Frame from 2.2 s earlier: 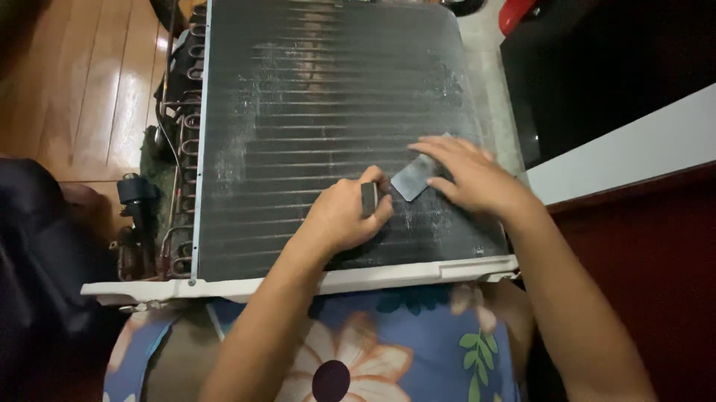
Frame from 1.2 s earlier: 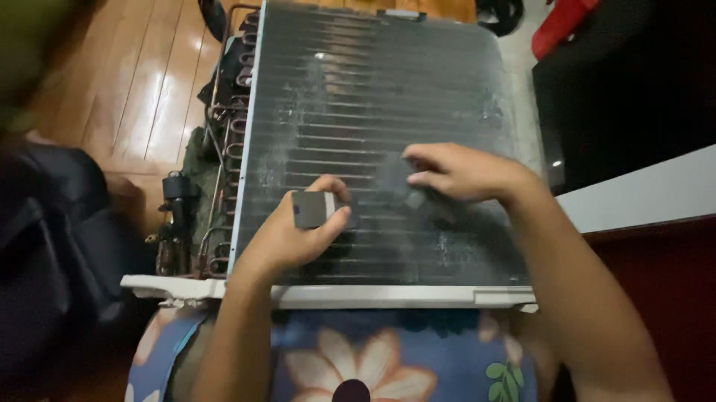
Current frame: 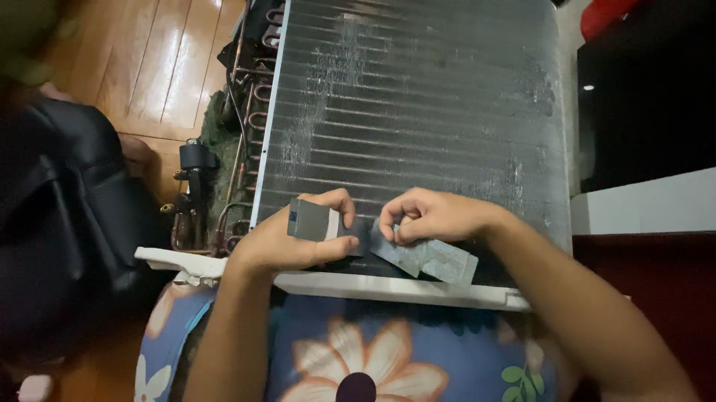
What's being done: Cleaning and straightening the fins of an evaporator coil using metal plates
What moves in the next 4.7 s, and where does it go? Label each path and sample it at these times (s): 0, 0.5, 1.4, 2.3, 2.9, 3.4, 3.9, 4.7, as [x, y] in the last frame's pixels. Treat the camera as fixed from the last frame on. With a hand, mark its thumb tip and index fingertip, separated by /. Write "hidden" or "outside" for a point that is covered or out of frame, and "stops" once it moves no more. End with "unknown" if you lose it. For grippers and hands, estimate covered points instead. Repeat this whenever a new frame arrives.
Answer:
shiny silver metal plate: [423, 255] [409, 241] [406, 238] [405, 245] [405, 248] [407, 249] [406, 249] [411, 242]
right hand: [399, 241]/[390, 242] [387, 213]/[384, 234] [408, 259]/[396, 231] [399, 249]/[392, 234] [399, 255]/[391, 238] [404, 256]/[394, 237] [402, 259]/[393, 237] [387, 273]/[385, 261]

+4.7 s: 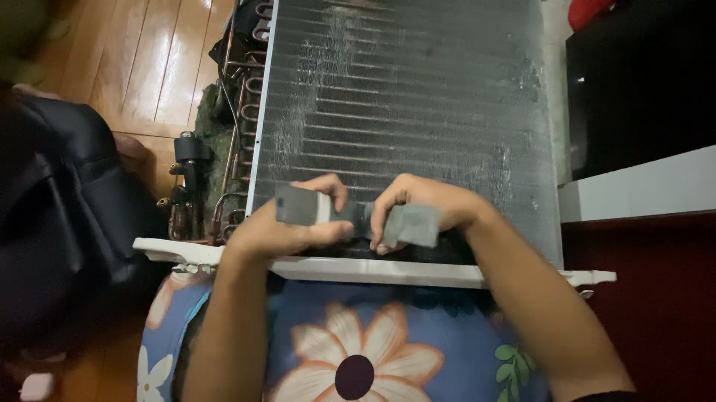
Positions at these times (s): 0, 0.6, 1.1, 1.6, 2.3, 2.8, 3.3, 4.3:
dark metal plate with white band: [317, 208] [316, 210] [323, 214] [324, 214] [253, 179] [267, 191] [302, 200] [309, 199]
shiny silver metal plate: [403, 226] [410, 221] [412, 223] [405, 222] [416, 177] [387, 166] [402, 183] [398, 185]
left hand: [345, 233]/[337, 217] [344, 236]/[334, 218] [348, 238]/[337, 222] [348, 240]/[340, 222] [278, 166]/[285, 167] [286, 181]/[296, 192] [323, 203]/[325, 198] [331, 204]/[330, 194]
right hand: [380, 257]/[377, 245] [389, 257]/[388, 244] [389, 257]/[390, 245] [385, 254]/[383, 246] [377, 205]/[380, 169] [354, 200]/[348, 174] [386, 218]/[369, 193] [380, 221]/[364, 194]

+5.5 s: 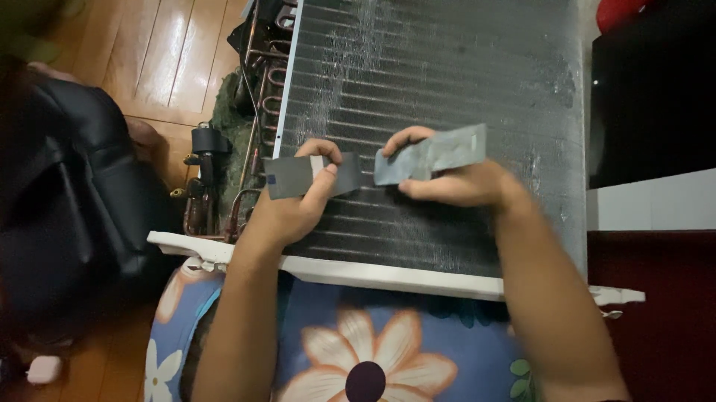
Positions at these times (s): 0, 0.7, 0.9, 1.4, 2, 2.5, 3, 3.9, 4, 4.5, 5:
dark metal plate with white band: [312, 175] [317, 178] [318, 179] [318, 179] [301, 167] [339, 174] [397, 172] [388, 194] [387, 194] [394, 195] [404, 205]
shiny silver metal plate: [430, 155] [413, 168] [411, 169] [409, 170] [441, 139] [513, 134] [484, 144] [480, 173] [490, 172] [487, 174] [499, 172]
left hand: [327, 172]/[340, 169] [330, 179]/[342, 173] [330, 178]/[345, 173] [330, 180]/[344, 174] [318, 159]/[327, 156] [361, 176]/[367, 167] [415, 183]/[416, 175] [423, 212]/[418, 203] [421, 212]/[416, 201] [426, 211]/[426, 194] [432, 234]/[423, 217]
right hand: [403, 193]/[389, 159] [389, 203]/[377, 170] [388, 205]/[377, 172] [385, 204]/[376, 172] [389, 172]/[387, 138] [487, 135]/[479, 113] [455, 158]/[460, 140] [493, 146]/[469, 168] [509, 137]/[477, 167] [473, 159]/[482, 173] [571, 124]/[488, 167]

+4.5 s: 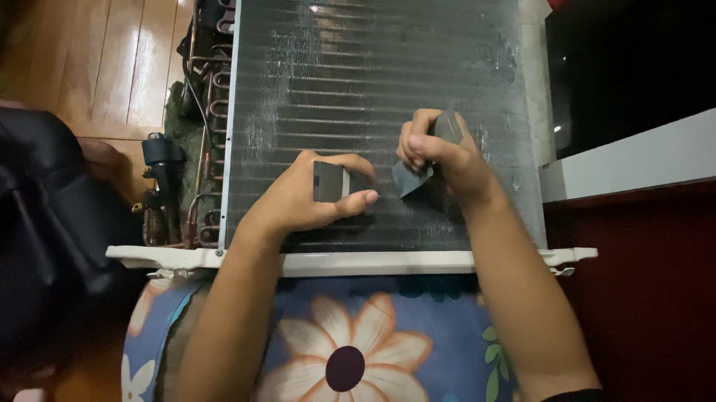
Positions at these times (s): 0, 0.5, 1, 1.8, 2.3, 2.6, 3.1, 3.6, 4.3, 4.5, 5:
dark metal plate with white band: [341, 184] [354, 193] [365, 212] [365, 206] [358, 193] [352, 192] [351, 204] [362, 204] [370, 206] stops
shiny silver metal plate: [428, 154] [440, 151] [441, 147] [441, 154] [439, 141] [435, 145] [466, 195] [464, 201] stops
left hand: [372, 195]/[374, 180] [382, 218]/[374, 203] [372, 241]/[384, 213] [375, 233]/[381, 208] [364, 215]/[369, 201] [369, 203]/[364, 202] [377, 224]/[376, 199] [385, 227]/[386, 190] [394, 224]/[402, 185] [397, 219]/[400, 176] [394, 229]/[393, 177]
right hand: [412, 141]/[426, 154] [496, 97]/[430, 147] [453, 83]/[421, 115] [437, 104]/[422, 120] [493, 78]/[424, 116] [405, 117]/[410, 134] [439, 198]/[446, 184] [444, 200]/[440, 185] [438, 199]/[428, 177] [436, 201]/[431, 182] [435, 201]/[424, 185]

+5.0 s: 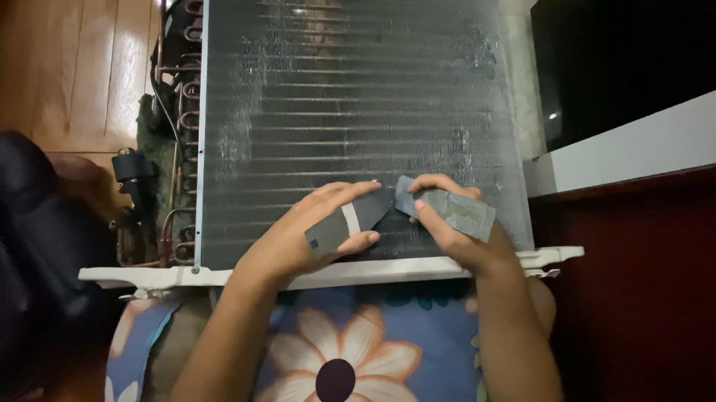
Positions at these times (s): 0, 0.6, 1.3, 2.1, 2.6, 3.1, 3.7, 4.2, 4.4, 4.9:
dark metal plate with white band: [349, 220] [349, 226] [350, 228] [350, 231] [349, 231] [350, 232] [352, 233] stops
shiny silver metal plate: [444, 208] [443, 208] [442, 215] [444, 220] [447, 221] [442, 223] stops
left hand: [377, 241]/[375, 186] [378, 256]/[379, 191] [378, 254]/[381, 194] [380, 263]/[382, 201] [375, 267]/[381, 206] [377, 265]/[383, 207] [382, 268]/[384, 213] [383, 276]/[382, 227] stops
right hand: [420, 208]/[409, 192] [417, 210]/[409, 192] [413, 215]/[403, 201] [421, 221]/[409, 217] [423, 224]/[416, 225] [416, 222]/[410, 223] [413, 227]/[411, 225] [417, 233]/[419, 241] stops

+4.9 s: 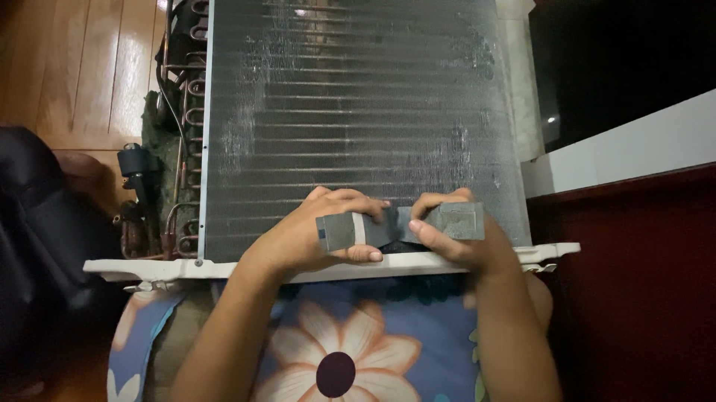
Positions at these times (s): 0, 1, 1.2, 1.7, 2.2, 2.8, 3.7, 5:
dark metal plate with white band: [356, 229] [355, 222] [357, 225] [360, 226] [359, 222] [361, 222] [364, 222] [355, 212]
shiny silver metal plate: [440, 222] [453, 215] [448, 218] [444, 216] [455, 208] [449, 209] [450, 209] [447, 200]
left hand: [387, 266]/[382, 224] [385, 258]/[385, 208] [386, 263]/[386, 211] [388, 262]/[385, 206] [385, 259]/[385, 208] [385, 263]/[386, 206] [385, 264]/[388, 206] [379, 250]/[377, 191]
right hand: [415, 227]/[414, 234] [433, 204]/[423, 219] [426, 210]/[418, 221] [425, 207]/[416, 221] [439, 200]/[426, 213] [430, 198]/[423, 213] [425, 200]/[424, 216] [431, 192]/[421, 189]

